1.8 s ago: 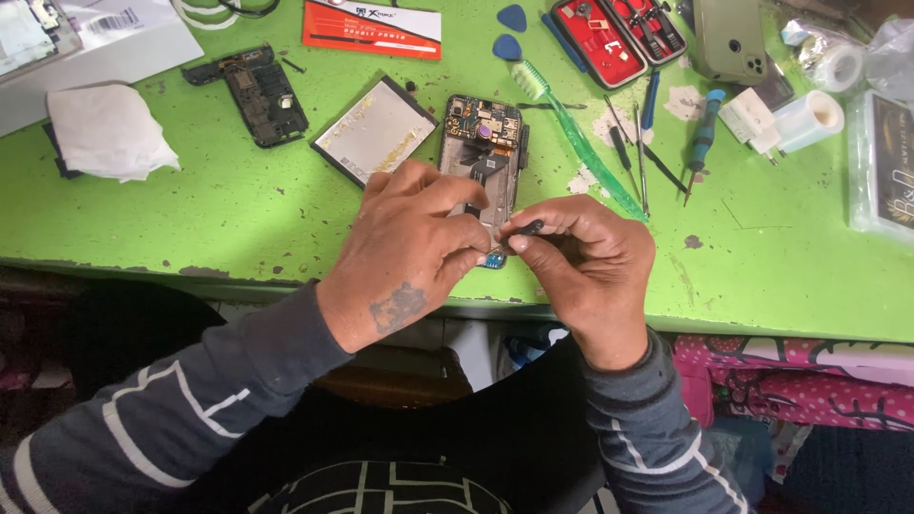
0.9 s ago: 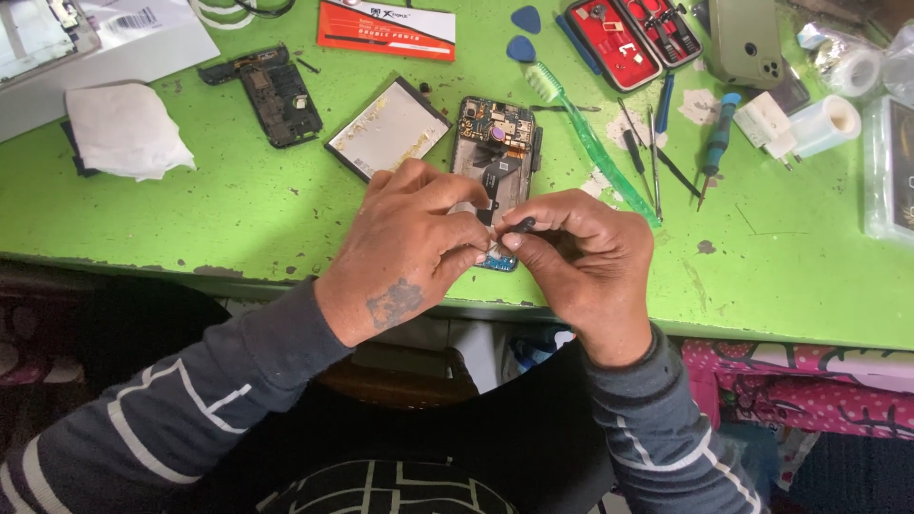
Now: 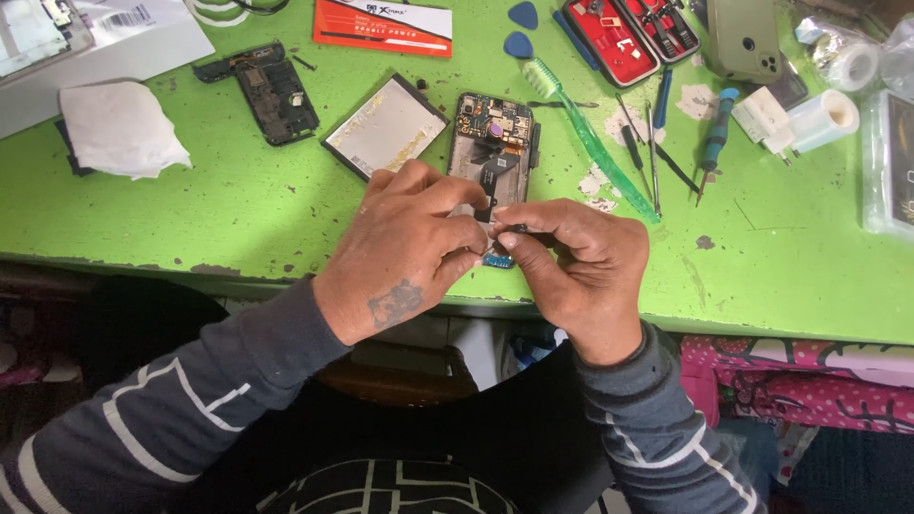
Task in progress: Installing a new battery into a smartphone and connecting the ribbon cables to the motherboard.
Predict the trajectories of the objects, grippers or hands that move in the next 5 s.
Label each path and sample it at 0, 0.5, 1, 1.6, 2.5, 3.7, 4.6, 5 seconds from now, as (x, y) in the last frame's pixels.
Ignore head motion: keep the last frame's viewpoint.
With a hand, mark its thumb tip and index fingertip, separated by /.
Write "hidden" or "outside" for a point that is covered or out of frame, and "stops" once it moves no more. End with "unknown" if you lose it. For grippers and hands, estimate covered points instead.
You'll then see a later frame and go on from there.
small black-handled screwdriver: (513, 228) (517, 229) (509, 226) (509, 224) (508, 221) (513, 216) (508, 222) (576, 219)
left hand: (484, 257)/(483, 246) (480, 255)/(478, 251) (480, 250)/(477, 241) (479, 254)/(476, 239) (480, 253)/(476, 247) (476, 247)/(473, 244) (479, 252)/(475, 239) (459, 224)/(477, 210)
right hand: (499, 231)/(502, 218) (502, 227)/(509, 225) (498, 225)/(500, 220) (505, 219)/(496, 217) (487, 225)/(494, 219) (491, 217)/(501, 216) (495, 223)/(496, 214) (616, 170)/(619, 156)

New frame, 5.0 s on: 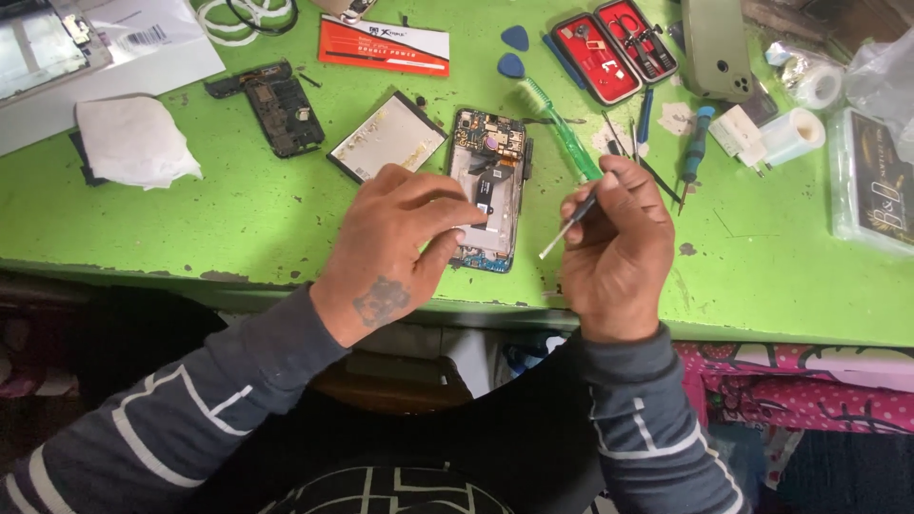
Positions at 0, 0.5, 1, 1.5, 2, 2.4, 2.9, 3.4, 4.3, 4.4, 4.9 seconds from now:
small black-handled screwdriver: (570, 224) (561, 265) (566, 265) (636, 238) (723, 220) (712, 238) stops
phone battery with white label: (387, 141) (387, 141) (387, 141) (387, 141) (387, 141) (387, 141) (387, 141) (387, 141) (387, 141) (387, 141) (408, 159)
left hand: (460, 231)/(477, 218) (468, 299)/(478, 266) (474, 301)/(477, 259) (412, 210)/(404, 167) (401, 212)/(397, 180) (493, 249)/(496, 206) (505, 238)/(512, 207) (505, 236)/(512, 211) (499, 231)/(499, 204) (457, 206)/(457, 169) (421, 201)/(408, 115)
right hand: (605, 181)/(607, 168) (563, 228)/(563, 211) (572, 230)/(572, 211) (636, 213)/(646, 188) (715, 217)/(722, 210) (707, 218)/(712, 210) (754, 204)/(769, 192) (554, 201)/(537, 180) (530, 196)/(523, 184) stops

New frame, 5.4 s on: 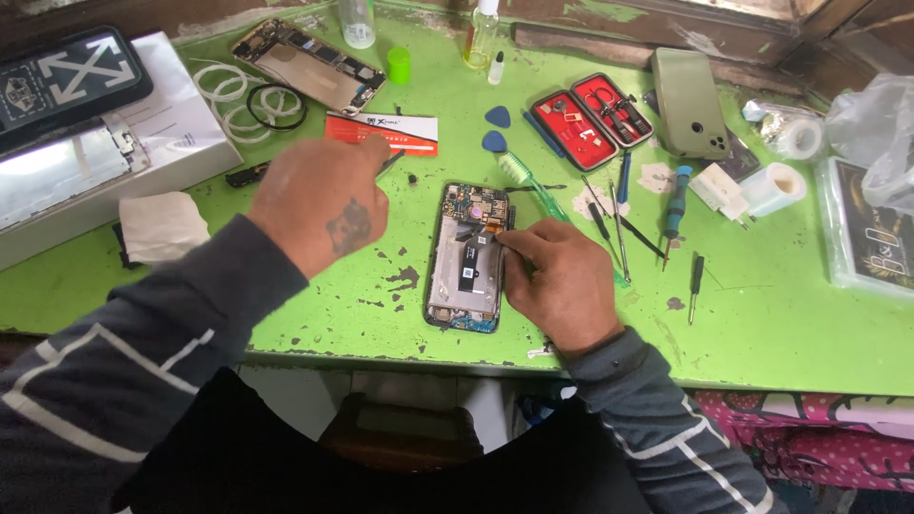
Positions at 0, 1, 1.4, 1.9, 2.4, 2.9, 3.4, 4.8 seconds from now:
phone battery with white label: (390, 161) (470, 254) (466, 252) (470, 259) (466, 259) (453, 259) (455, 264) (451, 252)
left hand: (372, 197)/(373, 180) (451, 245)/(451, 209) (445, 247)/(447, 209) (444, 241)/(440, 216) (442, 239)/(438, 212) (433, 244)/(429, 219) (434, 244)/(429, 219) (453, 318)/(471, 288)
right hand: (510, 252)/(498, 240) (510, 247)/(500, 246) (511, 247)/(502, 242) (515, 252)/(503, 240) (509, 251)/(502, 239) (503, 246)/(492, 235) (507, 246)/(499, 228) (493, 322)/(488, 300)

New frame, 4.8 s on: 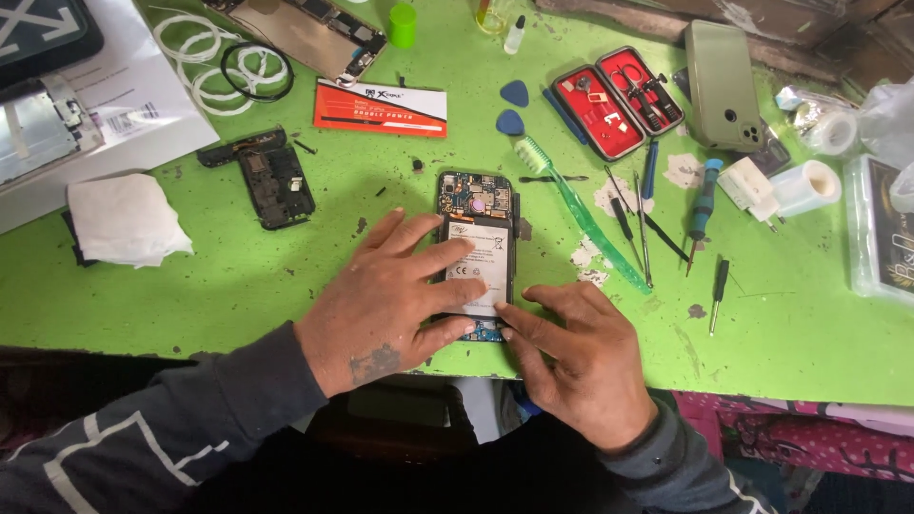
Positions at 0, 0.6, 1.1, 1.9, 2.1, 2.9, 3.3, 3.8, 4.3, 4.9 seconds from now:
left hand: (464, 323)/(483, 288) (464, 307)/(481, 288) (473, 321)/(479, 294) (476, 309)/(470, 285) (477, 308)/(479, 280) (452, 237)/(453, 206) (452, 236)/(454, 207) (456, 235)/(455, 210) (468, 233)/(447, 225) (459, 232)/(446, 225)
right hand: (510, 332)/(505, 307) (508, 327)/(504, 304) (506, 330)/(500, 304) (495, 286)/(496, 263) (487, 260)/(484, 240) (480, 243)/(480, 233) (481, 248)/(478, 235) (480, 248)/(480, 236) (479, 251)/(482, 238) (485, 258)/(485, 242)

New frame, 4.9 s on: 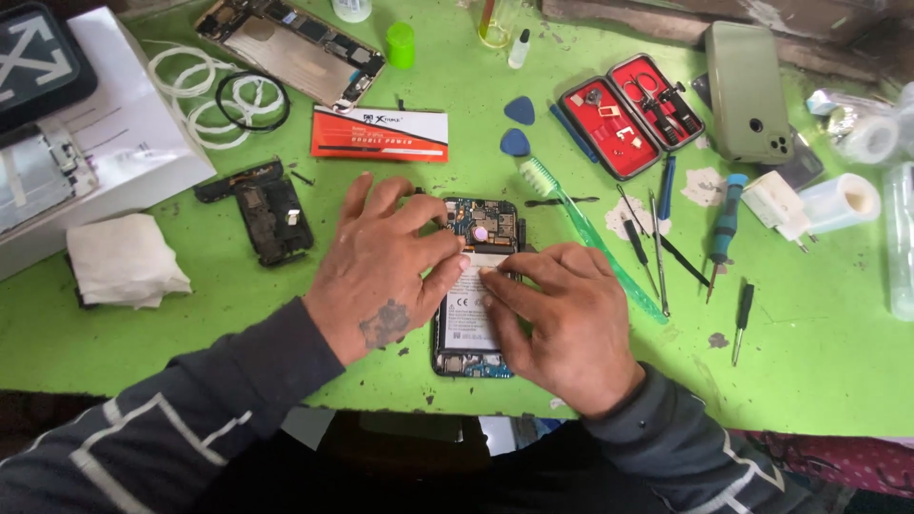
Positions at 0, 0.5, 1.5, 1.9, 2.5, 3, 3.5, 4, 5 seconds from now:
left hand: (460, 263)/(447, 254) (451, 251)/(447, 244) (456, 253)/(450, 245) (458, 256)/(450, 244) (462, 252)/(445, 252) (463, 255)/(447, 252) (445, 233)/(448, 224) (449, 248)/(442, 245) (444, 251)/(456, 245)
right hand: (486, 293)/(486, 275) (487, 300)/(485, 278) (481, 258)/(477, 237) (481, 254)/(479, 237) (482, 257)/(480, 237) (483, 253)/(480, 237) (493, 251)/(481, 239) stops

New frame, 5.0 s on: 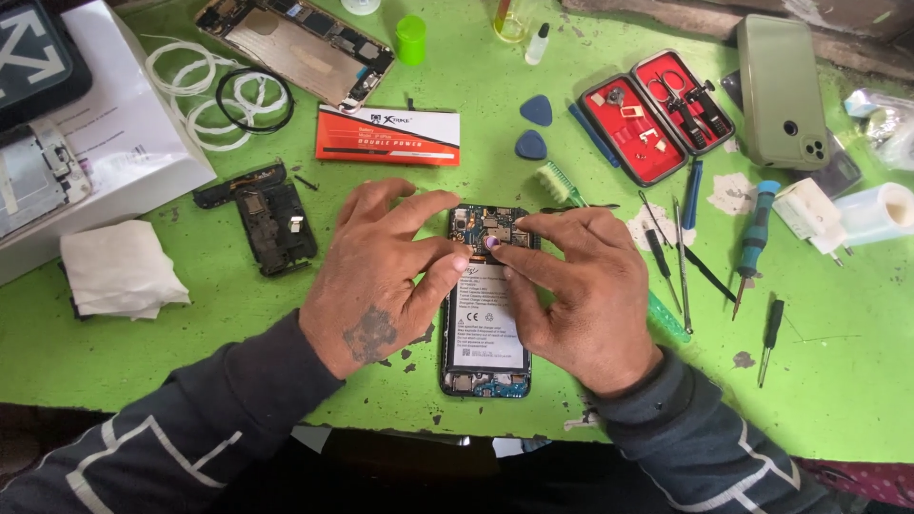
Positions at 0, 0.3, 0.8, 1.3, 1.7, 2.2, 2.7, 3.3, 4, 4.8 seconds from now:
thin metal spudger: (683, 264) (683, 264) (683, 264) (683, 264) (683, 264) (683, 264) (683, 264) (683, 264) (681, 272) (688, 287)
left hand: (456, 262)/(468, 253) (450, 249)/(459, 238) (456, 257)/(464, 246) (461, 262)/(463, 238) (461, 261)/(464, 250) (460, 256)/(467, 250) (453, 253)/(438, 265) (477, 286)/(470, 274) (477, 281)/(462, 273) (474, 279)/(462, 268)
right hand: (507, 259)/(498, 252) (511, 258)/(499, 249) (493, 278)/(481, 269) (496, 278)/(479, 269) (495, 280)/(478, 272) (495, 279)/(482, 274) (549, 272)/(536, 277) (720, 190)/(725, 179) (691, 242)/(680, 228) (694, 232)/(679, 226)

